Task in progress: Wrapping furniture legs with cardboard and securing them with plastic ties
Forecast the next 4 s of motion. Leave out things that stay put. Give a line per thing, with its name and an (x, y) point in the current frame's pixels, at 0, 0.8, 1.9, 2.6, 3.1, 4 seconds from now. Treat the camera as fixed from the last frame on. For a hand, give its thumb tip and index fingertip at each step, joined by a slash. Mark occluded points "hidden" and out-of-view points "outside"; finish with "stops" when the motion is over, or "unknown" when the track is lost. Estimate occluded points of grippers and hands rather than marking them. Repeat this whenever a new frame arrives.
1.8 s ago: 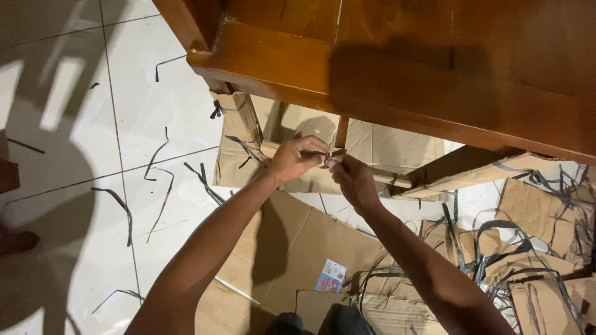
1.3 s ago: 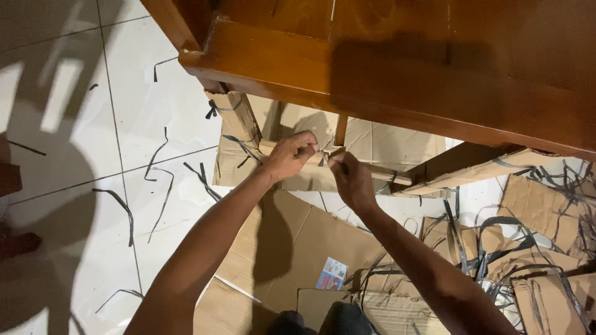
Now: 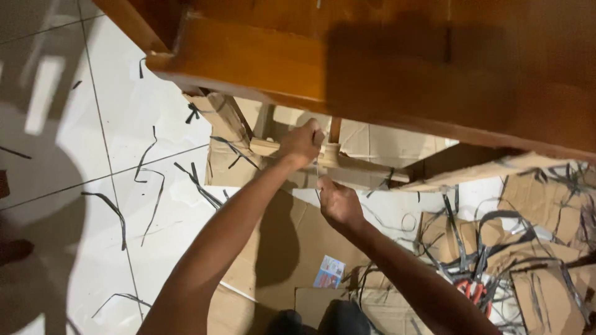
left hand: (322, 134)/(317, 140) (316, 155)/(319, 139) (316, 157)/(318, 154) (313, 161)/(312, 156) (309, 160)/(310, 157) (310, 161)/(309, 163)
right hand: (324, 190)/(321, 190) (322, 188)/(324, 181) (313, 165)/(312, 166) (319, 158)/(323, 158) (319, 163)/(318, 162) (318, 161)/(317, 160)

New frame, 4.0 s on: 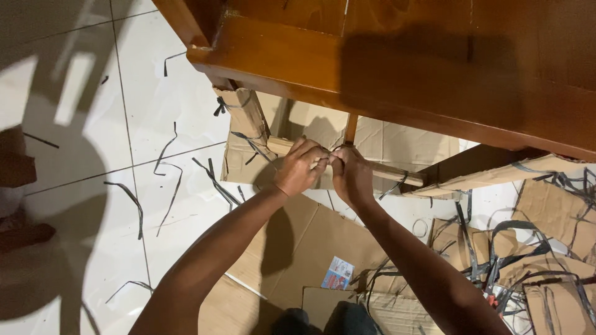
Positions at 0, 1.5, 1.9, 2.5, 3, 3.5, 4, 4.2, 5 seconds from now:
left hand: (326, 157)/(326, 158) (319, 148)/(317, 151) (331, 155)/(327, 150) (337, 167)/(335, 154) (359, 189)/(356, 147) (446, 280)/(458, 275) (434, 291)/(440, 285) (444, 281)/(440, 273) (439, 280)/(438, 277)
right hand: (334, 158)/(332, 157) (334, 186)/(334, 184) (338, 184)/(334, 178) (368, 207)/(367, 210) (405, 246)/(402, 244) (456, 302)/(454, 294) (506, 315)/(502, 310) (556, 305)/(562, 299) (564, 279)/(561, 287)

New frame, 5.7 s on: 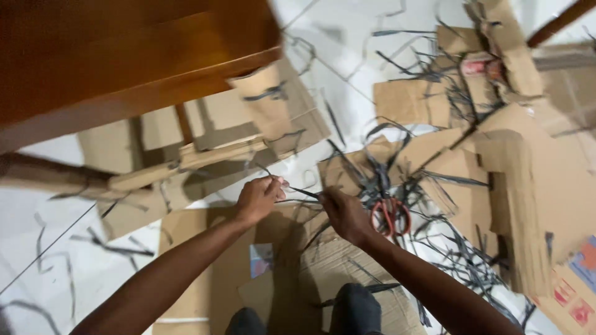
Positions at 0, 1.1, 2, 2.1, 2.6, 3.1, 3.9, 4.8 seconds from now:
black plastic tie: (300, 192) (204, 238) (197, 238) (205, 218) (180, 187) (161, 190) (153, 188) (128, 176)
left hand: (283, 178)/(285, 195) (170, 222)/(166, 210) (160, 177)/(149, 155) (162, 184)/(150, 164) (132, 167)/(141, 160) (136, 181)/(122, 145) (117, 160)/(125, 161) (115, 178)/(118, 179)
right hand: (322, 200)/(321, 198) (202, 246)/(206, 259) (195, 245)/(195, 254) (205, 229)/(202, 236) (180, 192)/(180, 190) (166, 181)/(166, 186) (166, 181)/(166, 187) (139, 180)/(144, 179)

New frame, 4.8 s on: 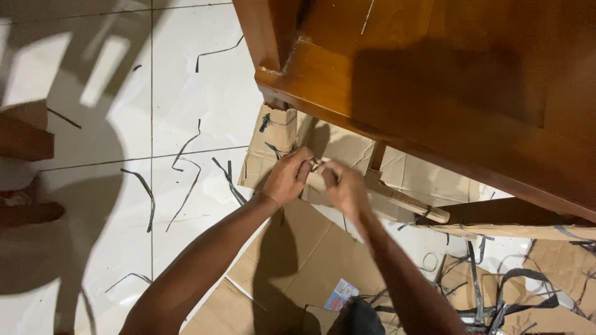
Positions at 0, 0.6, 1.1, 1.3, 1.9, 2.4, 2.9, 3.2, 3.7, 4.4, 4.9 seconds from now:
black plastic tie: (317, 165) (323, 155) (321, 173) (317, 170) (309, 178) (310, 180) (314, 175) (313, 179) (320, 170) (316, 171) (312, 166)
right hand: (321, 174)/(320, 173) (321, 155)/(324, 147) (316, 188)/(319, 176) (315, 178)/(316, 183) (309, 195)/(305, 194) (316, 204)/(314, 194) (318, 196)/(307, 191) (313, 201)/(307, 188) (319, 180)/(317, 179) (320, 171)/(322, 170) (317, 173)/(315, 172)

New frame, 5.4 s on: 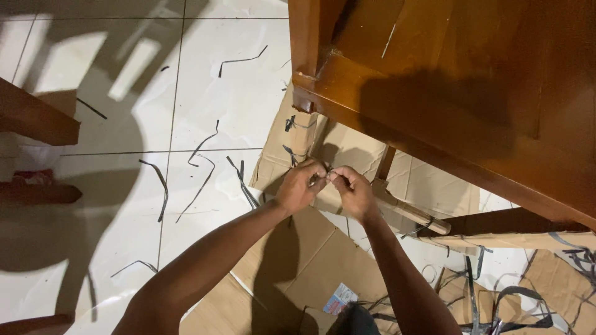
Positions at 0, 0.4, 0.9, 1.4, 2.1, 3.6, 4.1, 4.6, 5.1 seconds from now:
left hand: (326, 177)/(326, 173) (318, 171)/(319, 177) (302, 171)/(308, 164) (333, 162)/(331, 163) (345, 148)/(341, 152) (323, 186)/(329, 178) (313, 166)/(318, 175) (320, 171)/(326, 161) (326, 173)/(321, 175)
right hand: (332, 174)/(330, 174) (331, 176)/(330, 174) (323, 184)/(323, 185) (324, 190)/(324, 193) (326, 192)/(320, 185) (332, 194)/(329, 190) (322, 183)/(318, 183) (325, 178)/(321, 183) (329, 176)/(329, 181)

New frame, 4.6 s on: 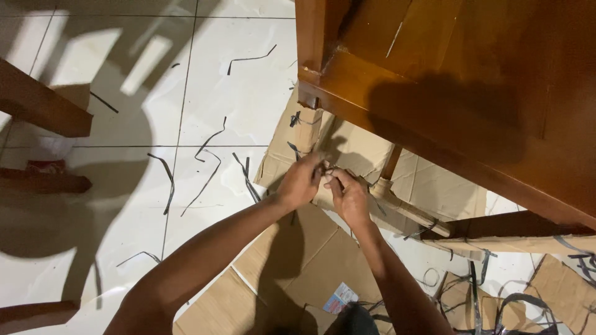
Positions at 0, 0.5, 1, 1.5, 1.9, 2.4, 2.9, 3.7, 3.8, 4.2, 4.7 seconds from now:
black plastic tie: (328, 172) (331, 170) (330, 170) (329, 170) (329, 172) (333, 180) (333, 182) (332, 182) (333, 181) (326, 189) (323, 193)
left hand: (324, 168)/(331, 158) (330, 170)/(325, 172) (325, 171)/(327, 170) (326, 170)/(321, 175) (326, 173)/(321, 177) (318, 173)/(316, 181) (340, 161)/(324, 167) (331, 158)/(332, 160) (329, 158)/(331, 160) (327, 159)/(330, 160) (325, 162)/(328, 161)
right hand: (330, 175)/(325, 180) (333, 173)/(333, 178) (334, 175)/(331, 171) (333, 179)/(330, 173) (331, 178)/(330, 173) (334, 185)/(332, 186) (332, 192)/(331, 190) (333, 194)/(330, 194) (332, 194)/(330, 192) (328, 200)/(324, 198) (322, 207)/(319, 213)

